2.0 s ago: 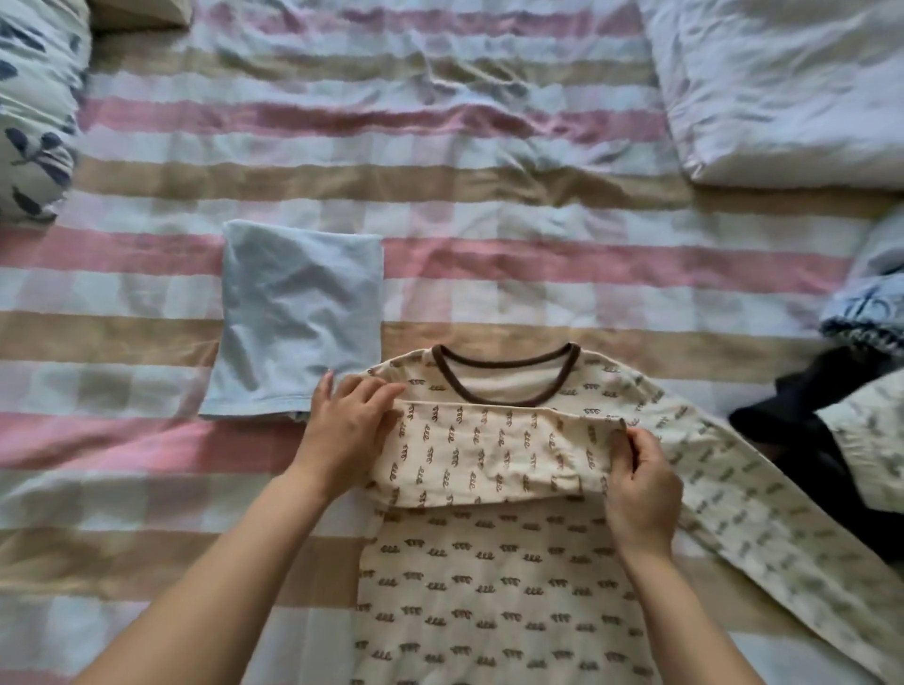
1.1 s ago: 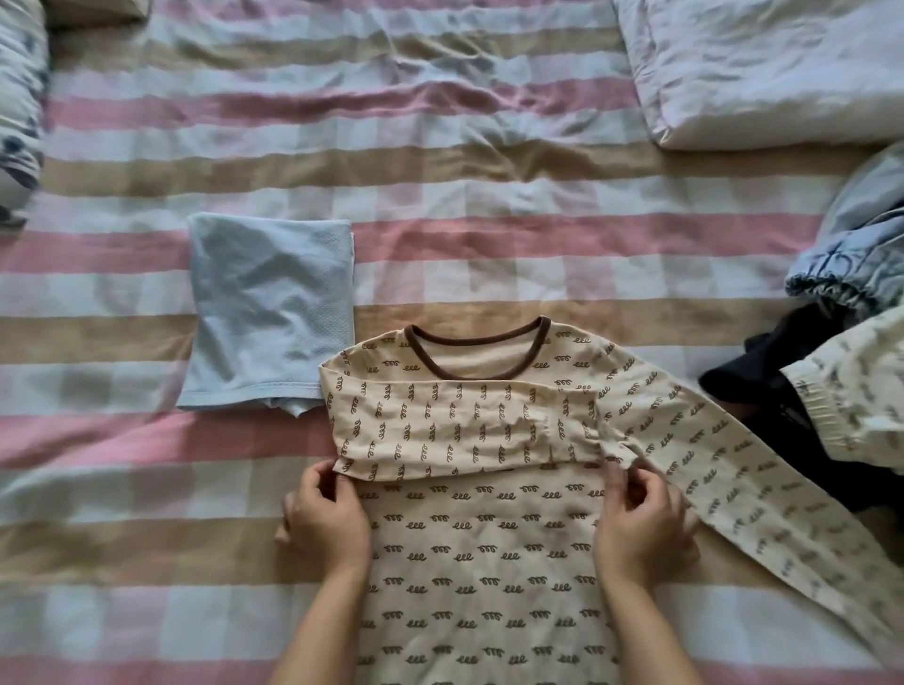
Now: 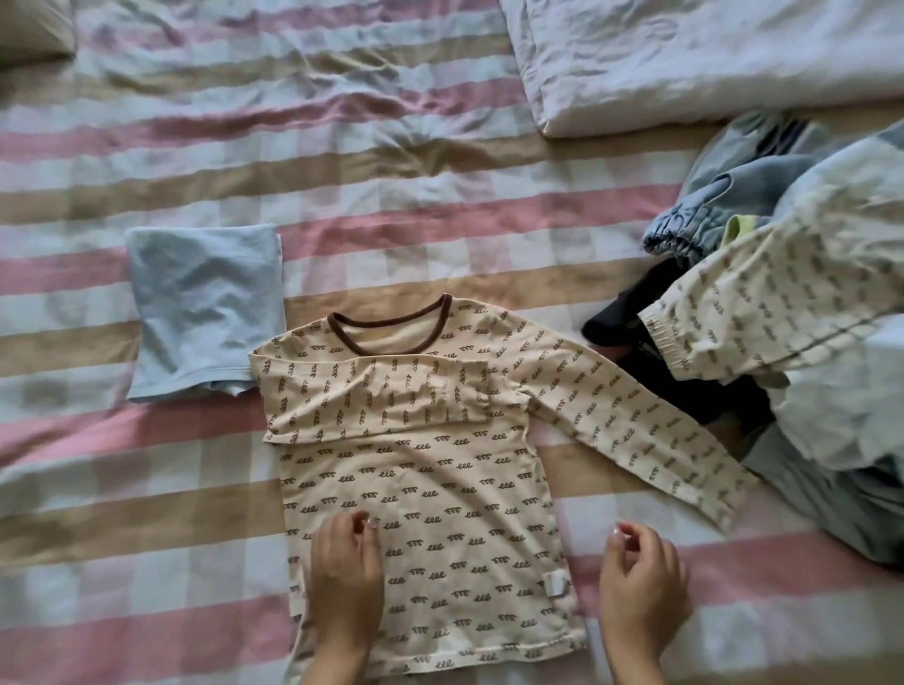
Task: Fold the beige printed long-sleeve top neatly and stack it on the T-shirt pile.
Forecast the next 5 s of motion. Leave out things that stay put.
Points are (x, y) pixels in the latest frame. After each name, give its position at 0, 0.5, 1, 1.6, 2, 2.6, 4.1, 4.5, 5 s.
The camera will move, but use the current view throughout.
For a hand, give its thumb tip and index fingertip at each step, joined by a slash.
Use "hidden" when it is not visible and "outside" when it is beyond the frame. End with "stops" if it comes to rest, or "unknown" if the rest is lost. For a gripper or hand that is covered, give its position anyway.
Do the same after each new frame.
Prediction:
beige printed long-sleeve top: (417, 473) (430, 448) (455, 443) (422, 451) (408, 454) (413, 446) (421, 519) (425, 534) (428, 531)
left hand: (369, 524)/(373, 525) (638, 429)/(638, 426) (715, 436)/(705, 433) (368, 340)/(384, 339) (281, 375)/(287, 373) (297, 357)/(286, 330) (271, 557)/(285, 548) (284, 632)/(317, 605) (300, 457)/(299, 476)
right hand: (615, 533)/(619, 535) (733, 494)/(757, 497) (685, 441)/(693, 445) (519, 373)/(505, 356) (481, 361)/(508, 339) (495, 333)/(513, 311) (564, 538)/(552, 527) (586, 587)/(560, 574) (526, 432)/(540, 449)

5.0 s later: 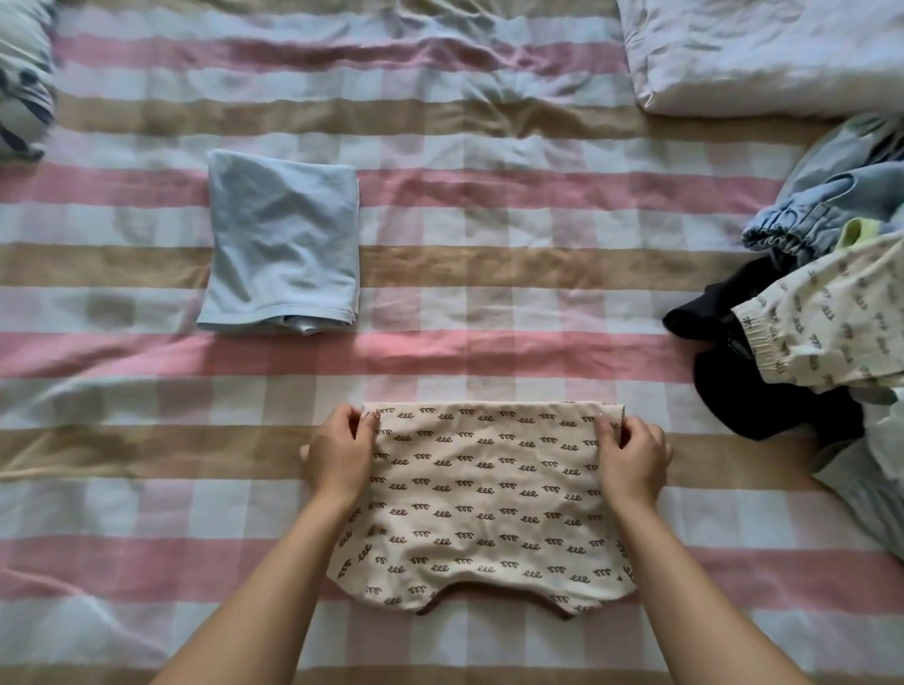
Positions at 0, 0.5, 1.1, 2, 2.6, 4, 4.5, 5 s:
beige printed long-sleeve top: (487, 497) (495, 492) (463, 492) (428, 487) (414, 488) (292, 237) (300, 250) (293, 233)
left hand: (370, 407)/(366, 425) (438, 399)/(428, 397) (632, 440)/(596, 409) (390, 438)/(398, 415) (391, 438)/(356, 411) (217, 192)/(218, 209) (239, 278)/(222, 277) (384, 391)/(382, 381)
right hand: (600, 414)/(610, 433) (616, 437)/(640, 436) (611, 543)/(629, 551) (373, 575)/(368, 564) (414, 532)/(433, 476) (307, 205)/(313, 211) (332, 282)/(352, 276) (476, 386)/(477, 376)

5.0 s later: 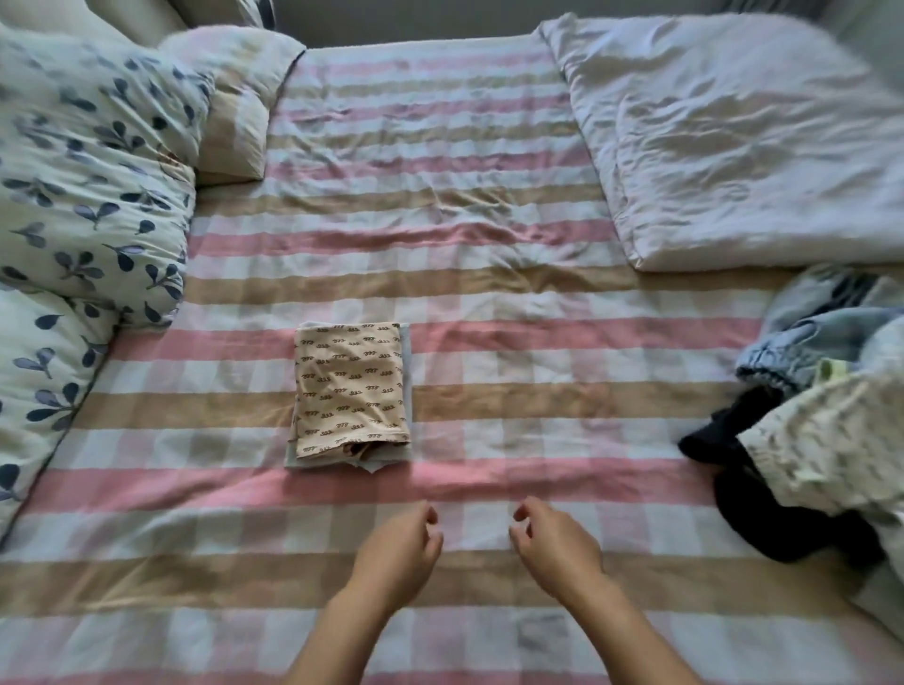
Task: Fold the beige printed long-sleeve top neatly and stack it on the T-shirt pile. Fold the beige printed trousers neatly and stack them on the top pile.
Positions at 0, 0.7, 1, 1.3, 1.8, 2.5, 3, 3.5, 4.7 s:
beige printed trousers: (836, 438) (836, 438) (836, 438) (849, 392) outside (563, 597) (590, 596) (579, 607) (700, 534)
left hand: (437, 520)/(434, 511) outside (854, 499)/(839, 465) (817, 485)/(818, 473) (871, 457)/(871, 457) (438, 588)/(424, 586) (414, 630)/(383, 595) (438, 611)/(411, 601) unknown
right hand: (515, 514)/(515, 503) outside outside outside/(888, 450) outside (517, 614)/(516, 630) (478, 609)/(485, 589) (429, 594)/(419, 599) unknown

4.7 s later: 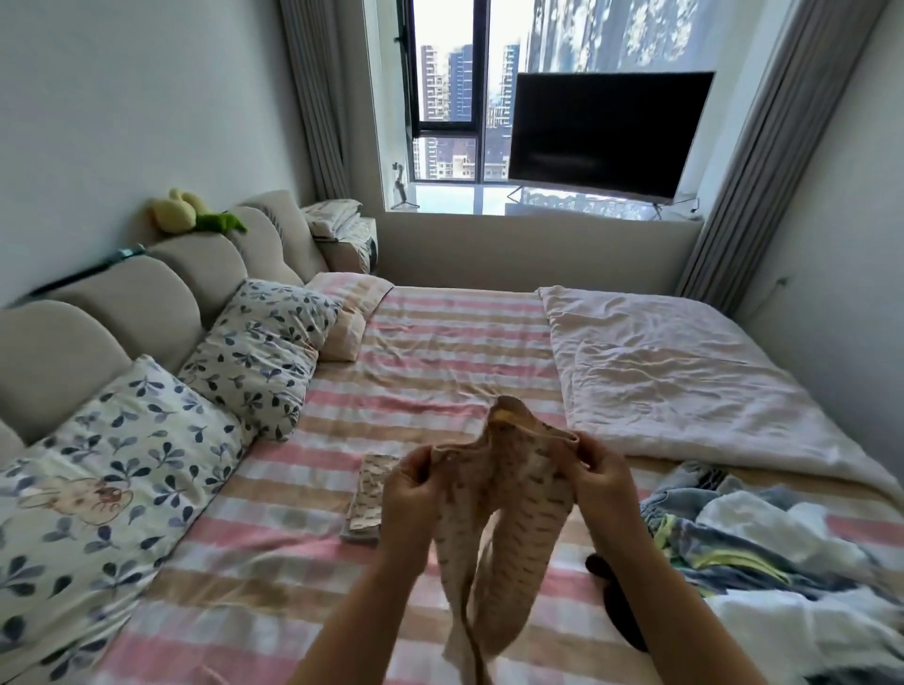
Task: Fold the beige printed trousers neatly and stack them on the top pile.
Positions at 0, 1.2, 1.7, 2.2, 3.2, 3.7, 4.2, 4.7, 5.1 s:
beige printed trousers: (508, 516) (497, 555) (506, 550) (507, 548) (494, 503) (450, 530) (461, 575) (470, 505) (503, 398)
left hand: (453, 458)/(467, 453) (417, 443)/(413, 444) (506, 446)/(508, 455) (498, 438)/(527, 440) (482, 371)/(481, 380) (441, 423)/(446, 419) (459, 466)/(455, 462) (451, 408)/(455, 394) (482, 296)/(489, 288)
right hand: (549, 442)/(538, 444) (597, 467)/(610, 465) (527, 451)/(526, 447) (528, 444)/(522, 432) (540, 584)/(533, 590) (493, 572)/(481, 574) (457, 514)/(458, 483) (508, 409)/(502, 406) (553, 305)/(544, 298)

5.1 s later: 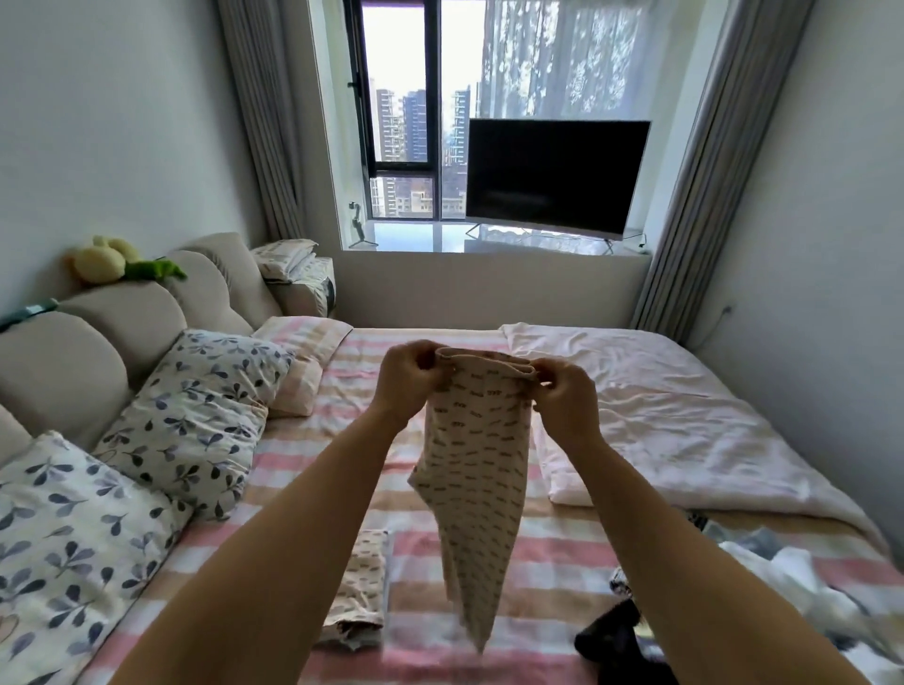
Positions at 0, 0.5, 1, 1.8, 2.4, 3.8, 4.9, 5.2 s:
beige printed trousers: (476, 487) (469, 582) outside outside outside outside outside outside
left hand: (446, 370)/(453, 361) (445, 547)/(442, 541) outside outside outside (452, 579)/(454, 582) outside/(477, 677) outside
right hand: (527, 378)/(516, 368) (506, 560)/(502, 563) outside outside outside (485, 581)/(491, 588) (491, 670)/(493, 637) outside

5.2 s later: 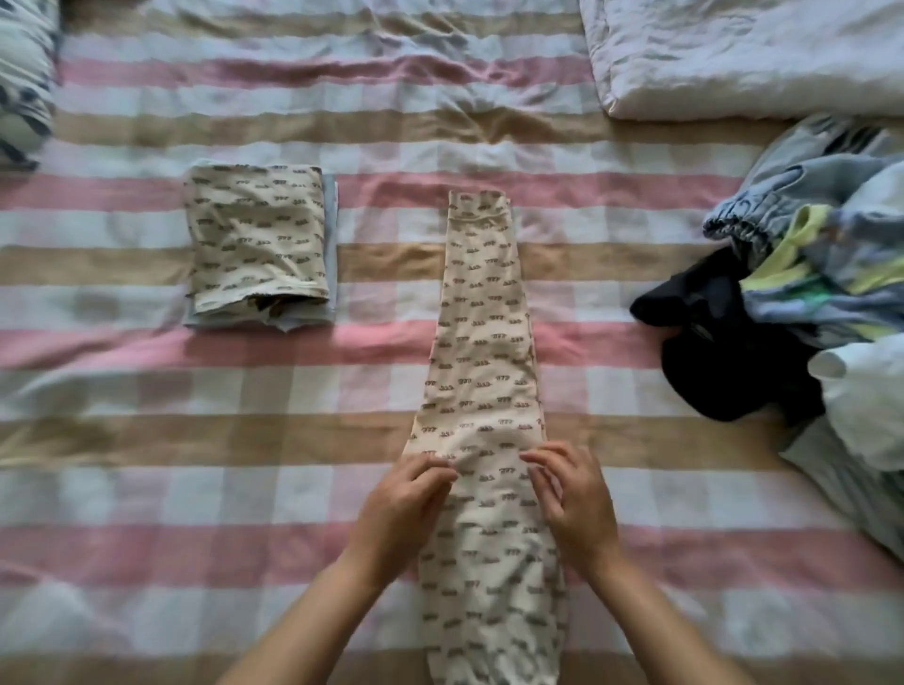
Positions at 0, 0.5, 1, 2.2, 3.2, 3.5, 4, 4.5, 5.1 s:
beige printed trousers: (480, 438) (483, 437) (484, 437) (486, 457) (504, 531) (499, 520) (503, 534) (502, 586) (506, 577)
left hand: (453, 479)/(455, 478) (450, 649)/(463, 633) (462, 574)/(454, 555) (442, 537)/(438, 526) (463, 480)/(439, 456) (465, 363)/(457, 355) (481, 394)/(484, 382) (456, 682)/(476, 678) (477, 584)/(435, 527)
right hand: (529, 467)/(521, 454) (574, 653)/(524, 618) (534, 562)/(535, 564) (551, 528)/(551, 531) (548, 505)/(550, 482) (528, 354)/(532, 341) (536, 388)/(537, 384) (564, 666)/(545, 654) (534, 586)/(566, 542)

